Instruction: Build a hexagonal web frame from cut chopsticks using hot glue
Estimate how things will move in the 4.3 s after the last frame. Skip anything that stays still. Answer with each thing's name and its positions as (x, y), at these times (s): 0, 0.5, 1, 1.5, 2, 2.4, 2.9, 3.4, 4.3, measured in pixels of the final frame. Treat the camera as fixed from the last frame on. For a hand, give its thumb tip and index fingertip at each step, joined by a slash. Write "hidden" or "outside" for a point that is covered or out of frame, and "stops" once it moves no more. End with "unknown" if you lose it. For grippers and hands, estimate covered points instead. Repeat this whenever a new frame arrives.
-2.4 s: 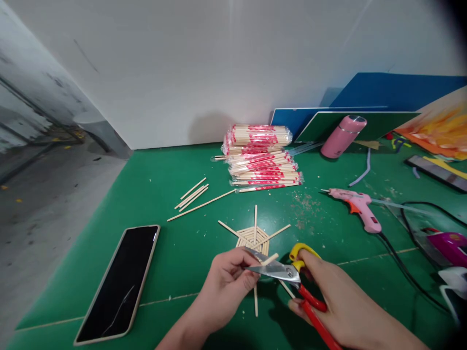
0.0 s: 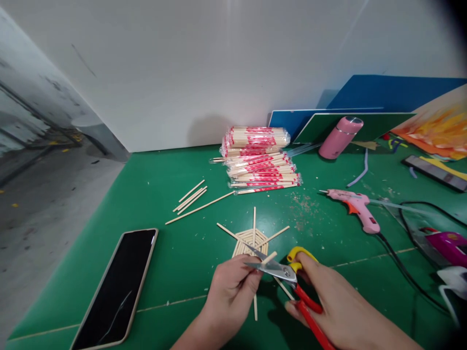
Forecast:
scissors with red and yellow handles: (290, 274) (293, 281) (290, 273) (293, 277) (293, 278) (292, 275) (294, 279) (295, 281) (334, 231)
long wooden chopstick: (258, 267) (261, 276) (258, 269) (260, 271) (260, 273) (261, 271) (261, 275) (229, 268) (191, 259)
left hand: (260, 270)/(271, 281) (267, 282)/(269, 297) (266, 269)/(269, 285) (267, 273)/(271, 283) (265, 277)/(267, 289) (265, 271)/(266, 278) (264, 277)/(266, 286) (270, 279)/(273, 292) (219, 244)/(219, 247)
right hand: (290, 303)/(294, 275) (298, 301)/(302, 295) (291, 305)/(295, 275) (296, 297)/(300, 289) (295, 311)/(301, 288) (296, 295)/(301, 285) (296, 308)/(303, 290) (301, 304)/(306, 297) (309, 223)/(301, 212)

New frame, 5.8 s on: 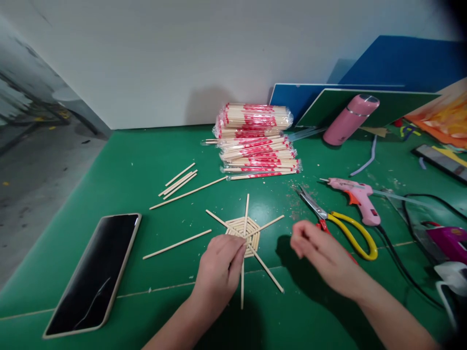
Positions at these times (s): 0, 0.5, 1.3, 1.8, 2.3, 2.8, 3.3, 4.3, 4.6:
pink hot glue gun: (357, 193) (357, 193) (355, 190) (342, 194) (329, 199) (323, 203) (318, 207) (348, 196) (348, 196)
left hand: (244, 249)/(249, 245) (243, 247)/(249, 242) (247, 270)/(251, 274) (245, 263)/(247, 264) (247, 261)/(251, 267) (248, 261)/(250, 269) (247, 261)/(250, 268) (245, 275)/(248, 270) (248, 268)/(249, 271)
right hand: (296, 235)/(298, 248) (402, 202)/(411, 192) (364, 211)/(357, 205) (346, 218)/(343, 207) (337, 225)/(334, 217) (331, 229)/(329, 216) (327, 235)/(325, 221) (314, 231)/(313, 229) (269, 269)/(272, 272)

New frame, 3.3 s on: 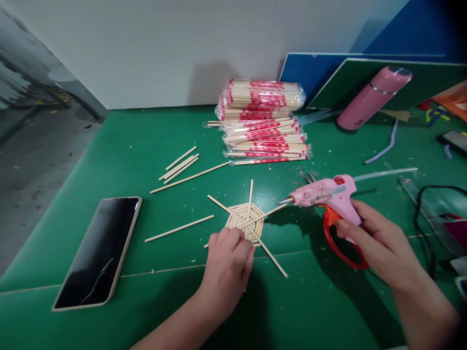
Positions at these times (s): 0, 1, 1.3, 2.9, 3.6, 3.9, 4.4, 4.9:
pink hot glue gun: (330, 194) (361, 184) stops
short cut chopstick piece: (255, 245) (253, 246) (255, 245) (230, 260) (257, 246) (255, 245) (250, 242) (253, 241)
left hand: (250, 247)/(253, 254) (247, 261)/(251, 256) (250, 254)/(251, 257) (225, 265)/(229, 272) (251, 246)/(253, 256) (250, 246)/(253, 251) (246, 249)/(252, 244) (250, 249)/(253, 251)
right hand: (338, 224)/(336, 210) (323, 220)/(322, 218) (273, 255)/(275, 259) (279, 245)/(279, 255) (289, 248)/(282, 246) (267, 248)/(260, 247) (260, 243)/(256, 248) (267, 246)/(262, 245)

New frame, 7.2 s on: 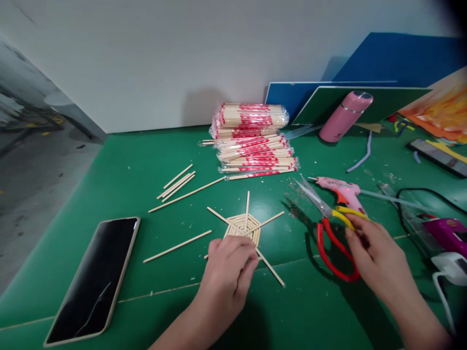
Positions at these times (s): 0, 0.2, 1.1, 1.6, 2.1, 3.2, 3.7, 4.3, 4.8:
scissors with red and yellow handles: (330, 213) (323, 221) (285, 266) (284, 268) (285, 269) (285, 273) (286, 274) (291, 281) (294, 287)
short cut chopstick piece: (259, 258) (256, 252) (243, 253) (242, 253) (244, 253) (247, 260) (248, 261) (252, 267) (255, 272)
left hand: (253, 257)/(259, 264) (258, 254)/(255, 260) (251, 259)/(249, 253) (245, 257)/(243, 253) (247, 257)/(245, 254) (251, 264)/(257, 268) (251, 265)/(258, 273) (257, 268)/(266, 275) (259, 276)/(269, 288)

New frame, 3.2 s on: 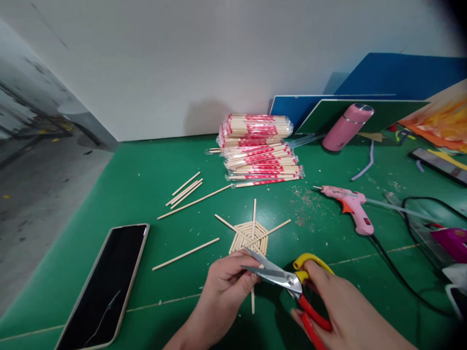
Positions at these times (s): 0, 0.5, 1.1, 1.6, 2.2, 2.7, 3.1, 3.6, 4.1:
scissors with red and yellow handles: (296, 283) (296, 283) (301, 291) (305, 297) (305, 295) (306, 295) (301, 289) (303, 295) (330, 220)
short cut chopstick piece: (259, 268) (260, 269) (264, 275) (267, 281) (270, 287) (269, 293) (268, 283) (268, 286) (273, 287)
left hand: (263, 272)/(270, 276) (263, 273)/(271, 281) (269, 277)/(279, 284) (272, 285)/(281, 297) (274, 289)/(276, 310) (274, 293)/(273, 313) (269, 292)/(273, 302) (273, 302)/(275, 310) (277, 291)/(278, 296)
right hand: (301, 310)/(298, 285) (301, 310)/(300, 284) (306, 316)/(299, 292) (318, 327)/(307, 302) (307, 324)/(311, 293) (312, 310)/(312, 291) (303, 309)/(309, 290) (309, 314)/(309, 295) (327, 242)/(336, 230)

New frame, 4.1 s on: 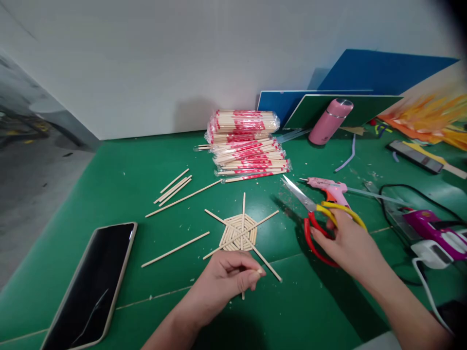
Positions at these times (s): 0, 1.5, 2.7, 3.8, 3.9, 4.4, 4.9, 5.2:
scissors with red and yellow handles: (314, 209) (305, 204) stops
pink hot glue gun: (333, 190) (333, 190) (333, 190) (362, 176) (367, 173) (310, 242) (301, 262) (299, 260)
short cut chopstick piece: (259, 272) (245, 255) (250, 252) (253, 267) stops
left hand: (262, 276)/(264, 281) (245, 260)/(246, 260) (246, 259)/(252, 261) (248, 268)/(250, 274) (248, 268)/(250, 274) (248, 271)/(249, 277) (248, 271)/(249, 283) (247, 271)/(249, 283)
right hand: (311, 229)/(319, 218) (256, 255)/(252, 258) (262, 258)/(255, 253) (364, 185)/(360, 189) (368, 187)/(362, 184) (311, 268)/(307, 266) (304, 292)/(292, 265) (307, 290)/(294, 269)

